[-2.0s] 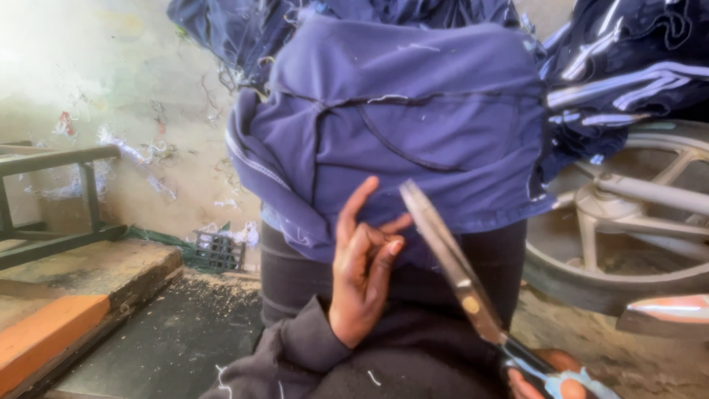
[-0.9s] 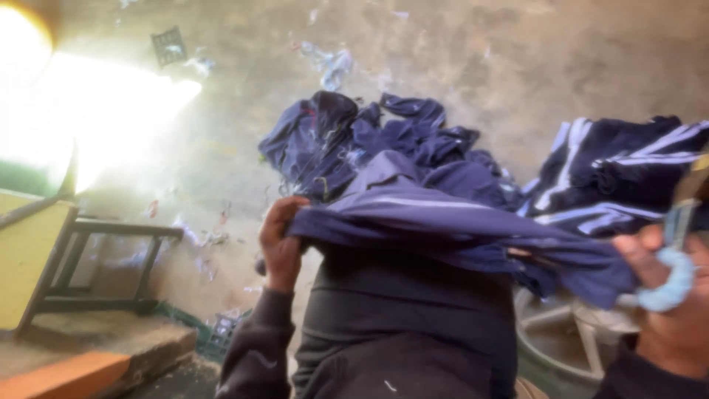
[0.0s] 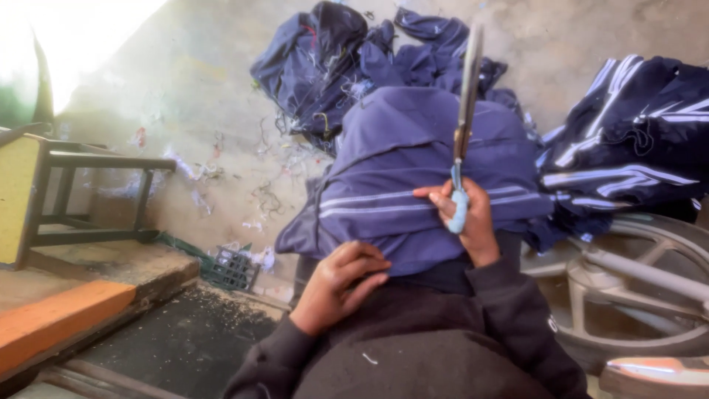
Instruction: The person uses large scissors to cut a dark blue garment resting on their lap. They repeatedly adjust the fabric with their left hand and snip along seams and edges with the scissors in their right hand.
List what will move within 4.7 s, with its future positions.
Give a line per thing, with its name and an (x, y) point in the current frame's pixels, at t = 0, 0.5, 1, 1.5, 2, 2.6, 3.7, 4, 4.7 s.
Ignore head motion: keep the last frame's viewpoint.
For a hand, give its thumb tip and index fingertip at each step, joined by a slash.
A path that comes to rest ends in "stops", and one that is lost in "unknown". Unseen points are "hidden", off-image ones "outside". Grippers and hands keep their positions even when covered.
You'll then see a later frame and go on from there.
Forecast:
large scissors with light blue wrapped handle: (461, 142) (487, 136) (469, 136) (470, 135) (468, 138) (466, 142) (474, 316) (460, 308) (446, 202)
dark blue garment with white stripes: (421, 177) (433, 171) (425, 171) (425, 175) (426, 170) (427, 171) (432, 168) (432, 169) (425, 172)
left hand: (390, 280)/(391, 267) (388, 178)/(390, 179) (369, 251)/(367, 235) (406, 265)/(397, 254) (390, 239)/(388, 242) (397, 253)/(390, 252) (378, 236)/(381, 239) (380, 243)/(383, 242) (343, 261)/(329, 228)
right hand: (431, 197)/(445, 196) (447, 190)/(459, 189) (436, 192)/(448, 189) (437, 191)/(449, 189) (437, 192)/(448, 190) (442, 202)/(452, 201) (566, 330)/(550, 366) (555, 298)/(532, 353) (433, 266)/(447, 251)

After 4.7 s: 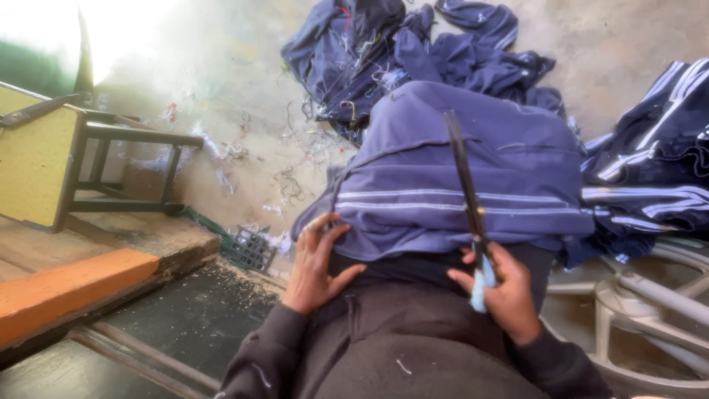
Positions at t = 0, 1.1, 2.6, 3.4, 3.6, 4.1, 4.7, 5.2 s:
large scissors with light blue wrapped handle: (473, 213) (468, 133) (470, 194) (463, 98) (482, 113) (492, 112) (496, 100) (478, 123)
dark blue garment with white stripes: (454, 177) (453, 170) (454, 171) (445, 182) (448, 182) (456, 177) (443, 183) (436, 185)
left hand: (359, 263)/(347, 228) (384, 238)/(394, 234) (324, 179)/(330, 171) (364, 292)/(335, 299) (328, 224)/(319, 232) (367, 79)/(371, 75) (431, 240)/(433, 234) (413, 191)/(417, 172)
right hand: (452, 278)/(469, 264) (424, 193)/(438, 190) (475, 252)/(478, 245) (434, 164)/(448, 165) (446, 158)/(456, 165) (453, 161)/(460, 167) (458, 158)/(469, 160) (444, 170)/(451, 174)

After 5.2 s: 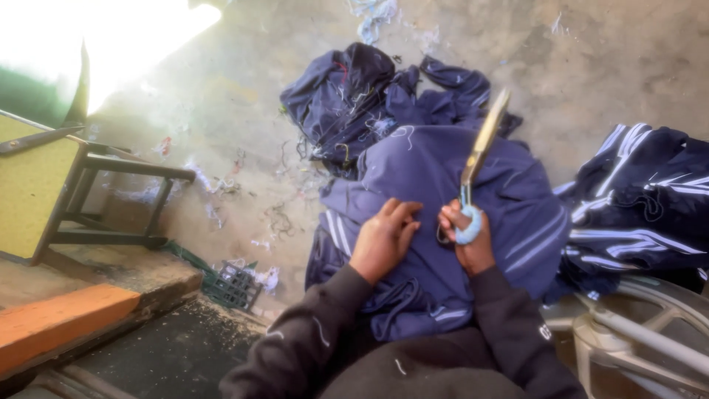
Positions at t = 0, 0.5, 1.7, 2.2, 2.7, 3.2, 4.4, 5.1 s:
large scissors with light blue wrapped handle: (472, 168) (475, 169) (500, 178) (492, 176) (484, 175) (477, 169) (420, 275) (386, 246)
left hand: (419, 227)/(423, 209) (385, 174)/(357, 125) (447, 213)/(445, 201) (380, 133)/(377, 114) (353, 199)/(355, 187) (373, 202)/(370, 202) (347, 200)/(349, 201) (348, 201)/(350, 205)
right hand: (443, 208)/(450, 213) (445, 208)/(451, 210) (466, 206)/(471, 216) (461, 206)/(468, 214) (452, 212)/(461, 217) (448, 212)/(456, 216) (479, 315)/(465, 331) (423, 275)/(419, 301)

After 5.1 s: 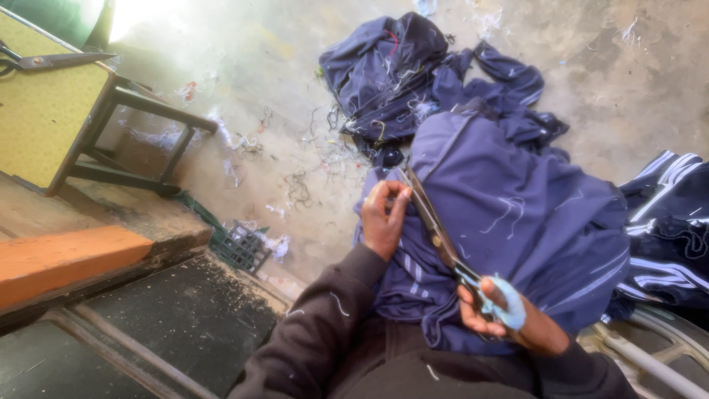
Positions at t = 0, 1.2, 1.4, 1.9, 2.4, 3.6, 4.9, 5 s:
large scissors with light blue wrapped handle: (441, 244) (468, 133) (522, 163) (544, 179) (607, 193) (585, 185) (487, 290) (486, 289)
dark blue garment with white stripes: (493, 227) (476, 253) (473, 253) (478, 267) (482, 267) (490, 274) (509, 281) (511, 281)
left hand: (407, 189)/(406, 194) (483, 357)/(485, 344) (467, 342)/(469, 329) (475, 206)/(463, 191) (491, 257)/(490, 264) (474, 161)/(474, 159) (468, 162)/(466, 165) (472, 170)/(471, 167)
right hand: (483, 284)/(467, 307) (495, 158)/(462, 179) (534, 190)/(498, 201) (545, 208)/(513, 214) (596, 224)/(562, 225) (569, 220)/(548, 226) (542, 358)/(498, 356) (540, 357)/(497, 356)

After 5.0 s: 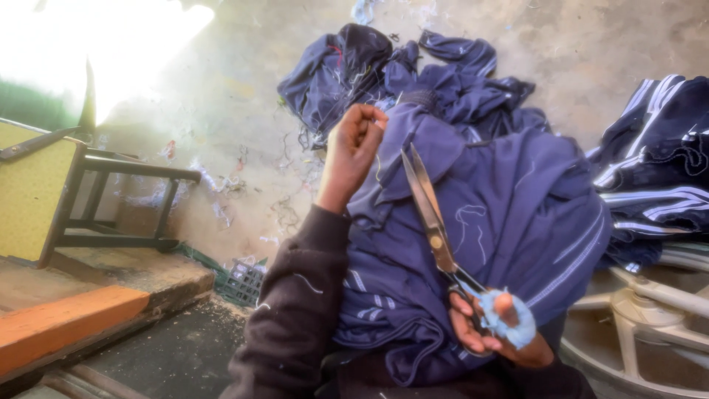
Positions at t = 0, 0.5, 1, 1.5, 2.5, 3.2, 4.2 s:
large scissors with light blue wrapped handle: (439, 246) (439, 250) (422, 203) (435, 200) (429, 231) (430, 201) (435, 261)
left hand: (382, 126)/(382, 124) (390, 134)/(390, 138) (398, 139)/(401, 140) (381, 130)/(377, 118) (394, 119)/(394, 123) (338, 119)/(343, 119) (342, 157)/(344, 159)
right hand: (504, 301)/(470, 315) (504, 305)/(471, 317) (482, 239)/(448, 266) (493, 237)/(447, 262) (495, 274)/(455, 295) (485, 235)/(449, 264) (515, 316)/(472, 327)

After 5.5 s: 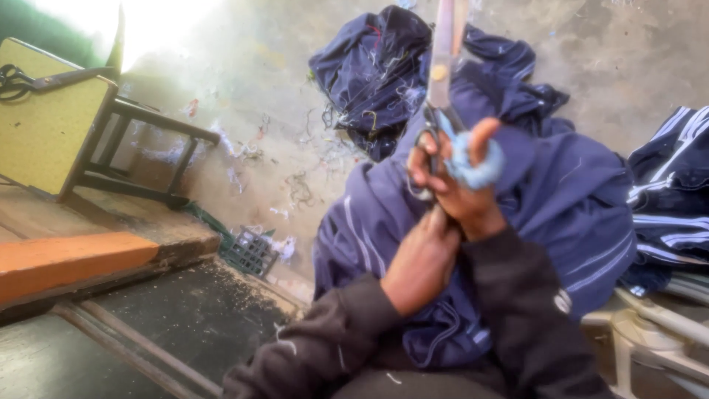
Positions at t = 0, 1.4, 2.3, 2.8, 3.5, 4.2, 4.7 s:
large scissors with light blue wrapped handle: (439, 83) (483, 107) (483, 109) (490, 106) (479, 106) (546, 94) (696, 131)
dark blue garment with white stripes: (471, 227) (483, 222) (485, 225) (478, 223) (467, 233) (430, 207) (468, 230)
left hand: (453, 245)/(455, 231) (444, 218)/(444, 215) (419, 193)/(422, 194) (412, 199)/(408, 169) (393, 178)/(382, 174) outside (381, 212)/(422, 197)
right hand: (499, 140)/(441, 164) (518, 136)/(464, 152) (513, 135)/(464, 154) (526, 138)/(474, 151) (511, 135)/(469, 157) (576, 144)/(525, 163) (706, 210)/(632, 212)

